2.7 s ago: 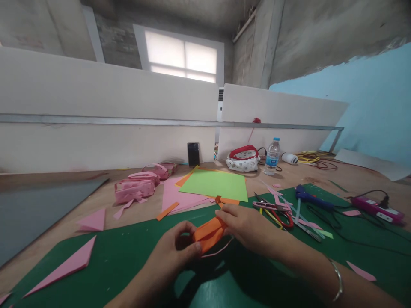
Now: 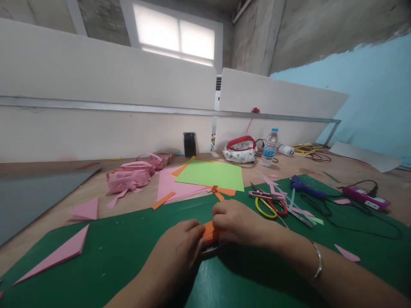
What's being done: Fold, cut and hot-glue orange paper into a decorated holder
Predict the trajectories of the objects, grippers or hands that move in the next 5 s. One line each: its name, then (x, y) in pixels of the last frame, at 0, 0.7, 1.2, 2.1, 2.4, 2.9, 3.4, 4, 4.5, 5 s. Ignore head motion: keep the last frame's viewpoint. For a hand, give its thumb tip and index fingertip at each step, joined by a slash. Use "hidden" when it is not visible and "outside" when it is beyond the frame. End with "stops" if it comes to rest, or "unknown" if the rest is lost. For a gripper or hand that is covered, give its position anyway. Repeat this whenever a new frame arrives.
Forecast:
orange paper holder with pink handle: (209, 234) (205, 234) (203, 229) (200, 216) (201, 217) (201, 221) (205, 227) (206, 236) (206, 219) (213, 230)
right hand: (216, 236)/(221, 231) (221, 237)/(217, 228) (218, 229)/(215, 220) (214, 222)/(208, 192) (216, 219)/(212, 209) (205, 224)/(200, 228) (208, 220)/(212, 228) (215, 227)/(218, 234) (209, 222)/(210, 228) (209, 221)/(213, 228)

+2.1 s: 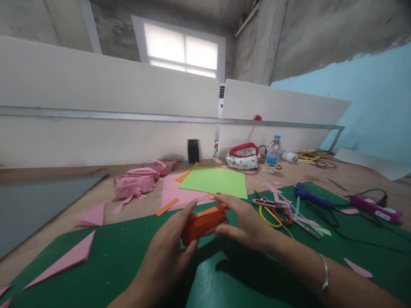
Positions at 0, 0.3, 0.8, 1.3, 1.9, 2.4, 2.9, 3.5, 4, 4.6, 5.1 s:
orange paper holder with pink handle: (204, 224) (206, 225) (206, 229) (209, 235) (211, 245) (211, 227) (218, 239) (208, 226) (204, 220) (206, 230) (211, 232)
left hand: (190, 236)/(195, 203) (191, 236)/(194, 203) (200, 238)/(208, 207) (205, 245)/(214, 221) (221, 264)/(216, 237) (208, 232)/(211, 230) (210, 231)/(213, 239) (199, 222)/(201, 216) (193, 219)/(195, 218) (205, 232)/(198, 216) (205, 231)/(209, 229)
right hand: (218, 231)/(212, 200) (220, 227)/(216, 216) (209, 232)/(205, 237) (212, 228)/(216, 236) (219, 236)/(222, 243) (214, 230)/(214, 237) (213, 229)/(217, 236) (213, 242)/(207, 215) (217, 245)/(206, 209) (216, 224)/(219, 227) (219, 227)/(215, 220)

